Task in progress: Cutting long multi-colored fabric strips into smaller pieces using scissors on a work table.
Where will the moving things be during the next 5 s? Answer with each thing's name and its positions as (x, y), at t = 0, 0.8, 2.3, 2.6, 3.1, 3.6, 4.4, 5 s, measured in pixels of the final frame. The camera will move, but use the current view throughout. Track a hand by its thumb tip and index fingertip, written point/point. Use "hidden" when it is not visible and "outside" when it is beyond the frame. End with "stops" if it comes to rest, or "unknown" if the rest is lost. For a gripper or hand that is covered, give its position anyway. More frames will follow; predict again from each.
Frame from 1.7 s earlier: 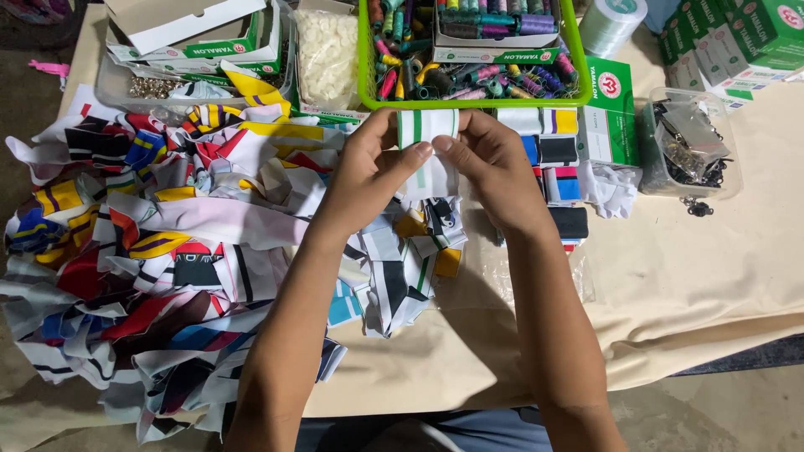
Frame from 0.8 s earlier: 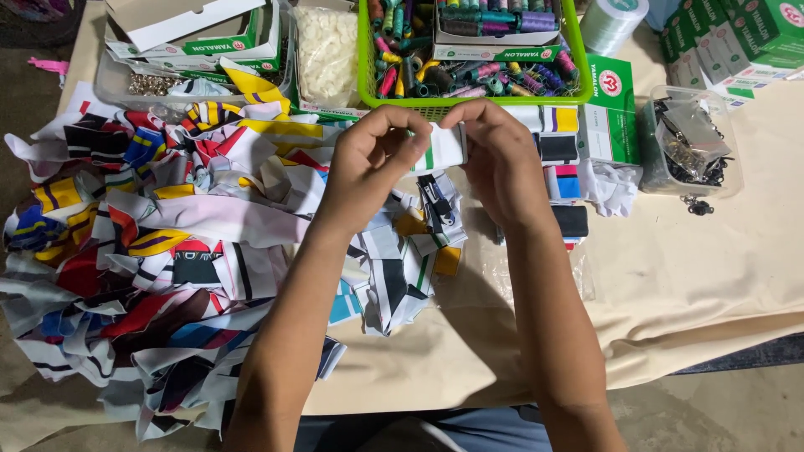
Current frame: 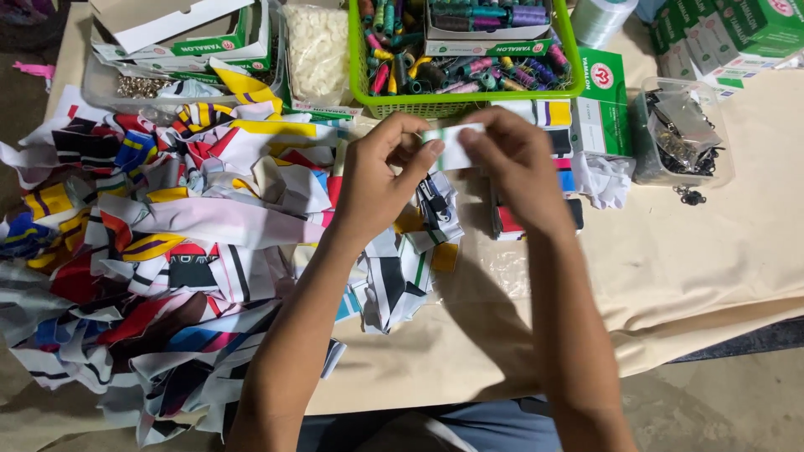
white fabric piece with green stripes: (451, 147) (557, 212) stops
black thread snips: (428, 201) (428, 201) (420, 179) (426, 185) (435, 200) (428, 189) (438, 173) (429, 192)
red, blue and pink fabric strip: hidden hidden (304, 175) (324, 176) (382, 155) (377, 185) (374, 199) hidden
white fabric strip with black stripe: hidden hidden hidden hidden hidden (355, 138) (369, 155) (375, 193)
left hand: (438, 144)/(433, 138) (425, 136)/(428, 140) (308, 196)/(289, 167) (312, 146)/(307, 138) (332, 111)/(340, 151) (323, 185)/(309, 169) (389, 190)/(367, 143) (351, 210)/(342, 192)
right hand: (456, 134)/(451, 132) (573, 203)/(571, 202) (423, 216)/(435, 198) (430, 207)/(439, 200) (430, 200)/(435, 193) (427, 206)/(433, 194) (431, 187)/(437, 180) (401, 212)/(414, 170)

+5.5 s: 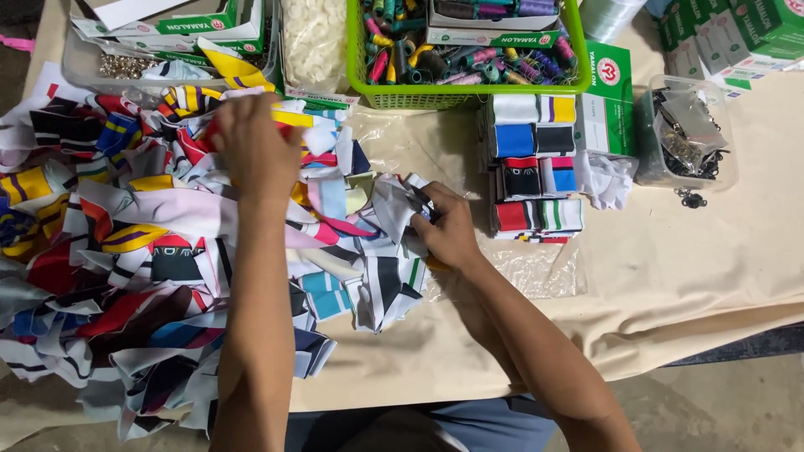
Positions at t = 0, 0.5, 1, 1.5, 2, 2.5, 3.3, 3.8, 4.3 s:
black thread snips: (425, 205) (426, 197) (424, 201) (466, 198) (444, 213) (444, 226) (440, 210) (439, 211) (430, 219)
yellow and white striped fabric strip: (291, 119) (303, 141) (358, 163) (418, 169) (450, 181) stops
yellow fabric strip with purple stripes: hidden hidden hidden hidden (323, 146) (361, 188) hidden hidden hidden
left hand: (296, 132)/(278, 101) (307, 136)/(298, 138) (350, 120)/(367, 131) (360, 140)/(362, 106) (319, 96)/(322, 131) (380, 130)/(385, 163) (303, 184)/(300, 169) (319, 195)/(312, 142) (337, 131)/(348, 113)
right hand: (418, 217)/(413, 210) (418, 203)/(417, 186) (413, 201)/(413, 184) (439, 193)/(440, 201) (432, 193)/(437, 170) (421, 211)/(427, 174) (424, 198)/(420, 192) (429, 200)/(431, 174) (418, 221)/(413, 189)

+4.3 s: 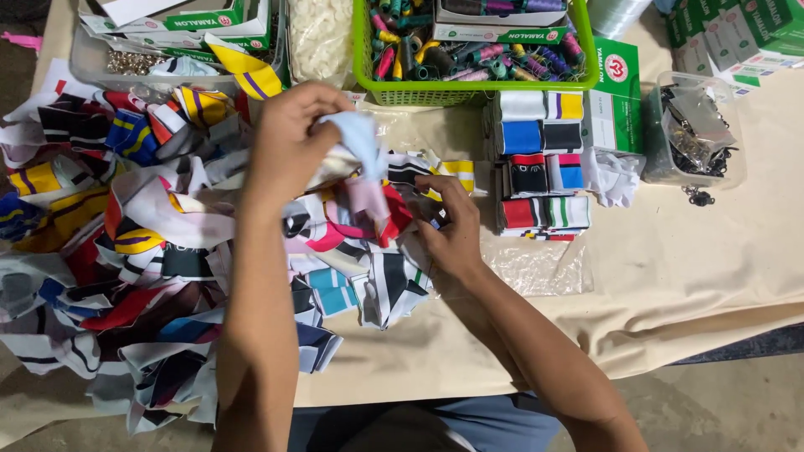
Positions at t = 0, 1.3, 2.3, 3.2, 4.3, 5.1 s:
black thread snips: (433, 216) hidden (527, 160) (505, 176) hidden hidden
yellow fabric strip with purple stripes: hidden hidden hidden hidden (318, 203) (305, 214)
pink and white fabric strip: (182, 221) (418, 168) (226, 207) stops
white fabric strip with black band: hidden hidden (442, 201) (400, 190) hidden hidden
bunch of red and blue fabric scraps: hidden hidden hidden hidden (352, 169) (373, 226)
left hand: (341, 128)/(352, 110) (407, 119)/(428, 139) (428, 252)/(426, 207) (409, 177)/(422, 193) (336, 136)/(339, 122) (359, 139)/(350, 103)
right hand: (421, 217)/(417, 186) (425, 218)/(420, 204) (485, 174)/(481, 164) (469, 172)/(472, 130) (420, 209)/(413, 189) (303, 319)/(285, 296)

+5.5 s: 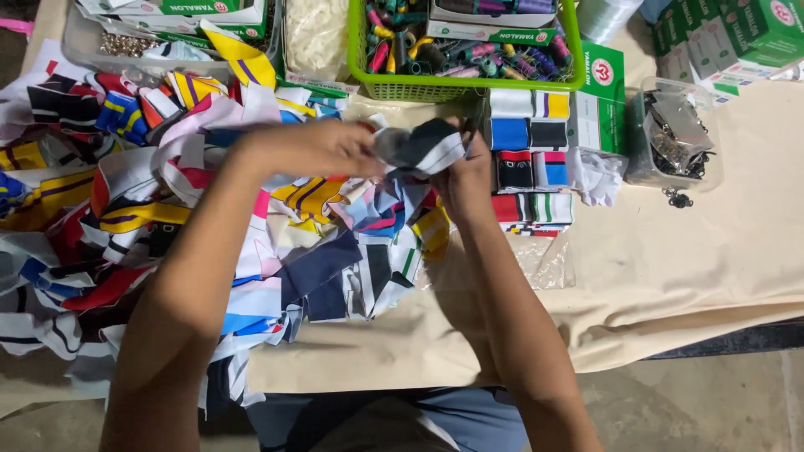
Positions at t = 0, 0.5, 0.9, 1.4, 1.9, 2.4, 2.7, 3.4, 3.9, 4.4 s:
black thread snips: hidden (432, 144) (425, 143) (341, 254) (424, 152) (408, 168) (398, 178) (371, 203) (412, 171) (514, 130)
red, black and white fabric strip: hidden hidden hidden hidden hidden (255, 145) (271, 155) (312, 178) (346, 198) (436, 157)
black fabric piece with white edge: (425, 148) (391, 163) (390, 167) (390, 167) (390, 167) (390, 167) (390, 167) hidden hidden hidden
bunch of light blue fabric strips: (251, 308) (264, 324) (269, 249) (317, 137) (306, 169) (306, 169) hidden hidden hidden hidden
navy strip with blue and pink end: (320, 266) (320, 266) (320, 266) (320, 267) (349, 210) (355, 203) (341, 235) hidden hidden hidden
left hand: (395, 173)/(380, 154) (279, 321)/(267, 291) (293, 177)/(307, 177) (301, 81)/(276, 64) (237, 268)/(250, 264) (232, 29)/(224, 14) (311, 198)/(321, 154) (350, 92)/(323, 80) (377, 107)/(315, 134) (414, 225)/(380, 220)
right hand: (434, 133)/(440, 128) (406, 147)/(406, 127) (404, 146)/(403, 134) (338, 275)/(316, 243) (415, 157)/(418, 162) (311, 263)/(310, 227) (348, 238)/(343, 215) (333, 205)/(331, 181) (385, 191)/(411, 211) (481, 144)/(460, 144)

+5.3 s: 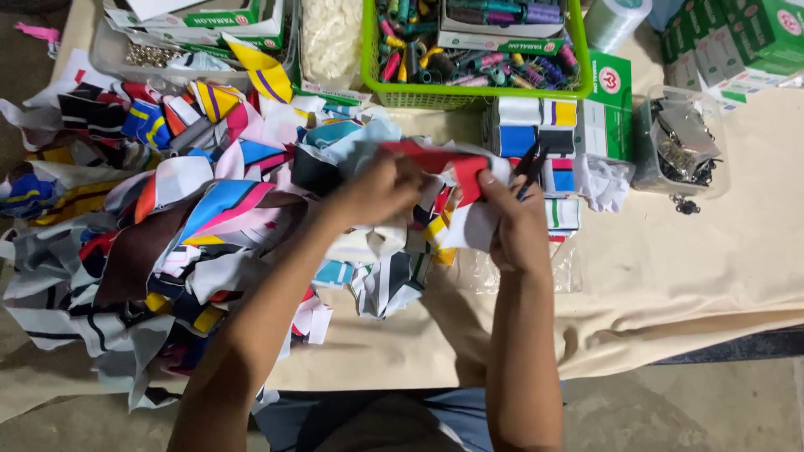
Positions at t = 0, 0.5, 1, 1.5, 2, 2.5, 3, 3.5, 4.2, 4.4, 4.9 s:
black thread snips: (526, 171) (585, 103) (533, 124) (513, 146) (434, 187) (476, 168) (459, 170) (438, 190) (566, 145) (577, 147) (597, 134)
red, black and white fabric strip: (455, 173) (406, 113) (481, 127) (459, 143) (396, 181) (423, 177) (423, 208) (399, 187) (484, 172) (496, 166) (520, 189)
navy strip with blue and pink end: hidden (386, 228) (388, 239) (378, 197) (310, 199) stops
left hand: (424, 191)/(419, 196) (274, 195)/(300, 203) (408, 219)/(390, 152) (387, 241)/(375, 147) (396, 150)/(385, 161) (395, 171)/(394, 204) (425, 195)/(423, 187) (412, 182)/(390, 187) (430, 226)/(399, 228) (433, 238)/(412, 228) (421, 231)/(424, 204)
right hand: (475, 166)/(481, 174) (532, 83)/(526, 90) (492, 113)/(492, 115) (473, 139)/(476, 137) (405, 199)/(413, 205) (460, 168)/(452, 163) (418, 184)/(419, 178) (398, 205)/(405, 165) (537, 136)/(534, 131) (554, 135)/(547, 123) (604, 145)/(611, 162)

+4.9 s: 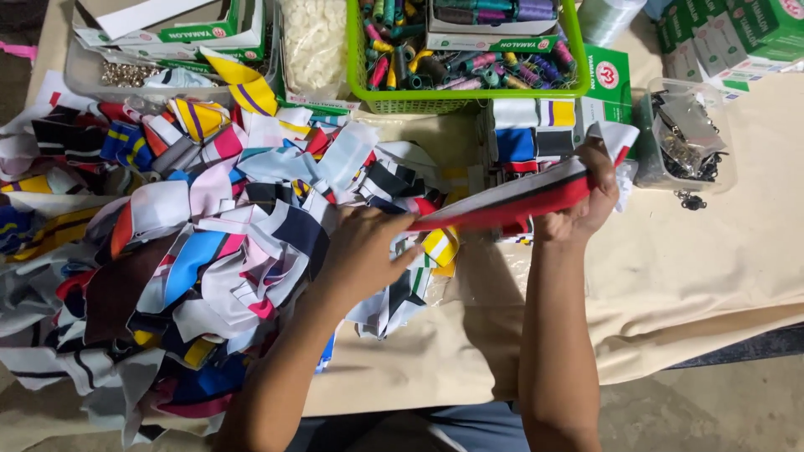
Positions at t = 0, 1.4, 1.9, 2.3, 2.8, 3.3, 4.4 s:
black thread snips: (595, 141) (579, 145) (516, 136) (429, 202) (458, 182) (442, 199) (454, 207)
red, black and white fabric strip: (518, 201) (482, 187) (451, 206) (378, 188) (412, 200) (387, 183) (411, 216)
left hand: (417, 249)/(418, 220) (427, 269)/(443, 265) (439, 249)/(427, 233) (357, 171)/(353, 152) (381, 182)/(415, 219) (378, 183)/(374, 160) (384, 187)/(384, 199)
right hand: (603, 152)/(611, 169) (530, 133)/(545, 124) (474, 142)/(470, 116) (390, 220)/(398, 216) (418, 196)/(422, 199) (450, 185)/(426, 210) (417, 219)/(419, 211)

